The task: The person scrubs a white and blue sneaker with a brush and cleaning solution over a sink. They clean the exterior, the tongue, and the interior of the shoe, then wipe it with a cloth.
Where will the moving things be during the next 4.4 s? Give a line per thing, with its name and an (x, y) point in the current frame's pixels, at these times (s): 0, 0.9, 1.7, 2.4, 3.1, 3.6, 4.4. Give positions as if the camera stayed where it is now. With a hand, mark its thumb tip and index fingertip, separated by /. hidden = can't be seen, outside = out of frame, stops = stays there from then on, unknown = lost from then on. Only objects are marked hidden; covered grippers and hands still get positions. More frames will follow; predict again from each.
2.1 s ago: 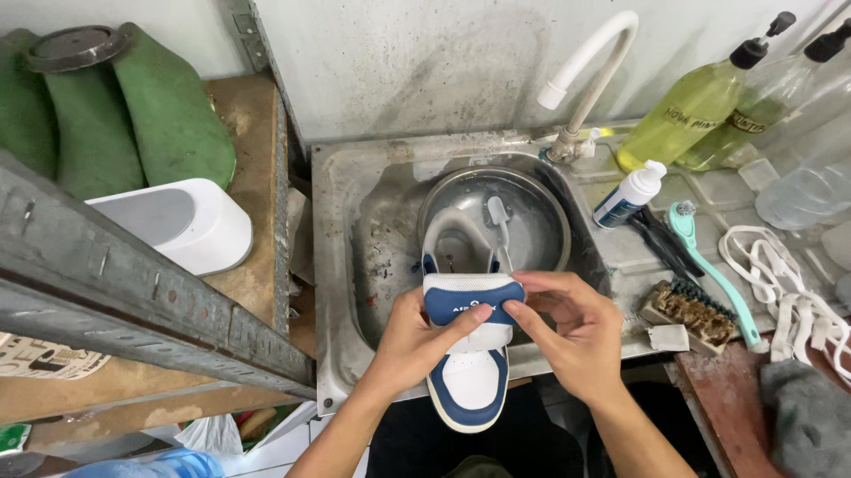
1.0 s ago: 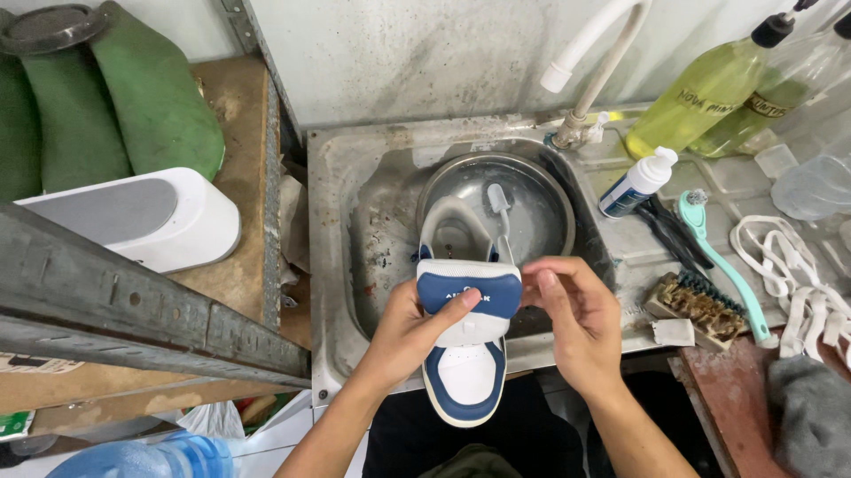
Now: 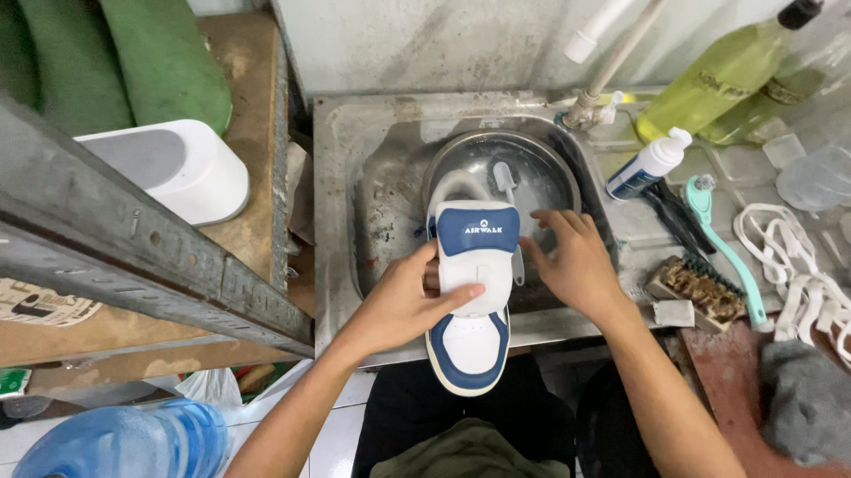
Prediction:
white and blue sneaker: (471, 285) (486, 312) (525, 318) (522, 286) (547, 314) (548, 308) (548, 306)
white-handled scrub brush with gray head: (512, 212) (605, 181) (762, 113) (778, 228) (726, 261) (701, 252) (698, 238)
left hand: (482, 301)/(470, 265) (497, 319)/(500, 299) (530, 300)/(540, 298) (501, 258)/(516, 254) (535, 289)/(554, 282) (534, 290)/(561, 289) (530, 288)/(557, 289)
right hand: (527, 245)/(534, 221) (621, 200)/(618, 216) (732, 187)/(725, 181) (807, 222)/(774, 208) (590, 335)/(595, 304) (582, 345)/(584, 313) (584, 330)/(587, 295)

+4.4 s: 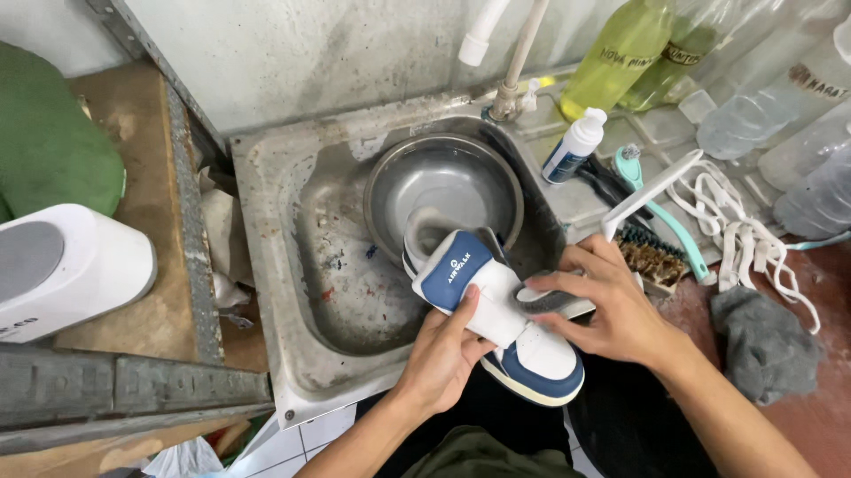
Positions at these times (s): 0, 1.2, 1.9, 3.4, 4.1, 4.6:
white and blue sneaker: (497, 309) (494, 308) (490, 302) (488, 311) (456, 295) (477, 307)
white-handled scrub brush with gray head: (608, 228) (566, 225) (530, 244) (483, 245) stops
gray cloth: (767, 344) (767, 344) (767, 344) (767, 344) (451, 313) (575, 301)
left hand: (476, 296)/(505, 289) (469, 292)/(504, 284) (467, 281)/(494, 298) (453, 295)/(487, 280) (455, 308)/(476, 288) (444, 289)/(475, 278)
right hand: (534, 328)/(530, 292) (505, 336)/(493, 303) (479, 363)/(473, 341) (754, 299)/(795, 277) (475, 337)/(479, 277) (592, 327)/(608, 287)

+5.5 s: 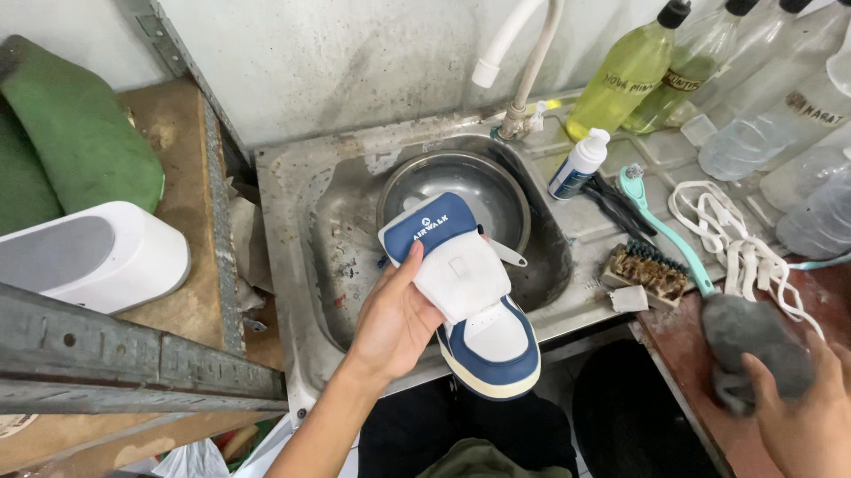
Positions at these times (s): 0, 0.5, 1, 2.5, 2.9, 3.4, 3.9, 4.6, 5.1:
white and blue sneaker: (465, 295) (473, 304) (472, 305) (478, 324) (465, 305) (463, 292) stops
white foam pump bottle with blue label: (577, 165) (577, 165) (577, 165) (577, 165) (577, 165) (580, 163) (435, 182) (437, 196) (545, 141)
left hand: (421, 252)/(461, 239) (432, 265)/(466, 251) (430, 272)/(467, 253) (371, 232)/(342, 187) (399, 210)/(386, 177) (393, 212)/(391, 204) (369, 208)/(385, 206) stops
right hand: (753, 368)/(818, 339) (519, 342)/(550, 256) (534, 328)/(568, 275) (439, 244)/(423, 246) (532, 194)/(529, 181) (572, 169)/(592, 147) (445, 206)/(403, 174) (439, 215)/(410, 200) (524, 153)/(559, 86)

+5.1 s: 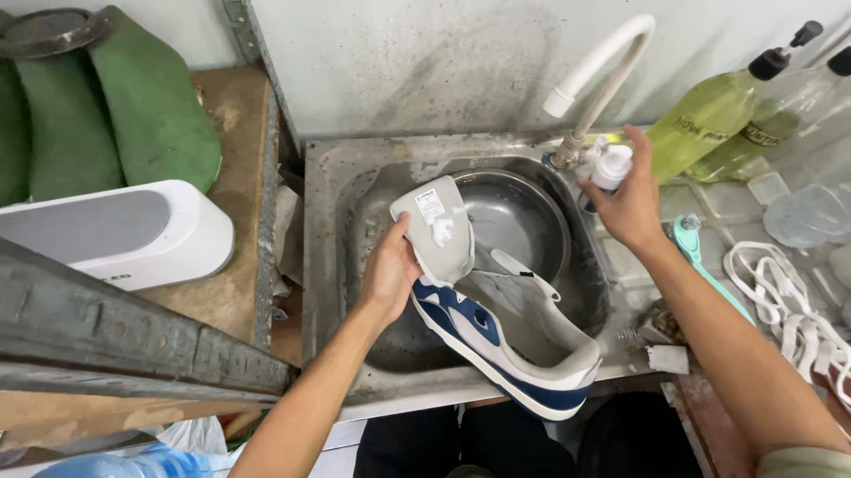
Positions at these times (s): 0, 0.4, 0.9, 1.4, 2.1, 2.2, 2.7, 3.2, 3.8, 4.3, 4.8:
white-handled scrub brush with gray head: (505, 262) (505, 262) (534, 236) (619, 216) (661, 198) (685, 167) (697, 185) (650, 161) (484, 128) (466, 164) (494, 157)
white foam pump bottle with blue label: (605, 175) (633, 181) stops
left hand: (407, 222)/(427, 216) (406, 224)/(424, 209) (407, 223)/(425, 209) (410, 224)/(425, 208) (411, 226)/(427, 211) (414, 225)/(428, 213) (423, 231)/(437, 220) (412, 227)/(428, 221) (410, 215)/(432, 219) (401, 213)/(420, 216) (397, 211)/(414, 215)
right hand: (579, 185)/(630, 122) (607, 172)/(670, 124) (578, 266)/(557, 246) (649, 243)/(672, 267) (669, 244)/(662, 254) (685, 235)/(692, 210) (680, 240)/(665, 234) (691, 124)/(674, 102) (456, 230)/(448, 210) (457, 275)/(447, 261) (461, 258)/(453, 240)

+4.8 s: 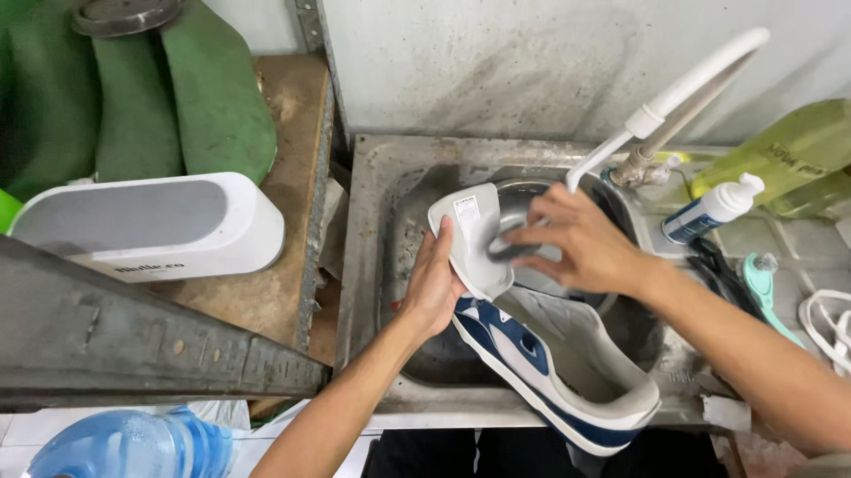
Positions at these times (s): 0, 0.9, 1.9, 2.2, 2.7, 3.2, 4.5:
white-handled scrub brush with gray head: (573, 179) (522, 198) (574, 196) (589, 205) (589, 209) (605, 196) (545, 216)
left hand: (448, 219)/(463, 223) (447, 219)/(460, 198) (487, 261)/(488, 201) (488, 262)/(506, 209) (489, 260)/(508, 215) (485, 261)/(499, 214) (453, 212)/(466, 183)
right hand: (511, 276)/(504, 256) (482, 306)/(470, 290) (496, 279)/(485, 245) (505, 288)/(495, 255) (526, 275)/(514, 240) (521, 256)/(514, 218) (500, 314)/(486, 296)

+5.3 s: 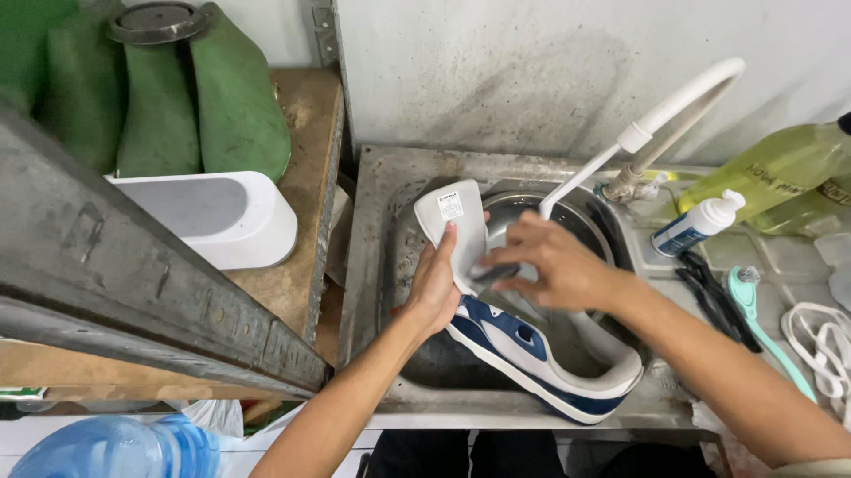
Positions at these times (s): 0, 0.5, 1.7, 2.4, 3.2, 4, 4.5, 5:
white and blue sneaker: (535, 332) (541, 334) (539, 338) (542, 338) (532, 336) (529, 331) (542, 327) (563, 343)
white-handled scrub brush with gray head: (547, 210) (556, 182) (532, 188) (553, 173) (557, 191) (616, 276) hidden hidden
gray cloth: hidden hidden hidden hidden hidden outside outside (793, 193)
left hand: (455, 225)/(474, 224) (460, 230)/(477, 224) (471, 229)/(484, 215) (469, 239)/(466, 200) (475, 248)/(480, 217) (479, 233)/(488, 215) (471, 228)/(485, 206) (502, 228)/(517, 195)
right hand: (491, 301)/(482, 284) (495, 264)/(486, 244) (470, 279)/(453, 255) (475, 270)/(461, 246) (481, 265)/(472, 236) (618, 304)/(602, 283) unknown

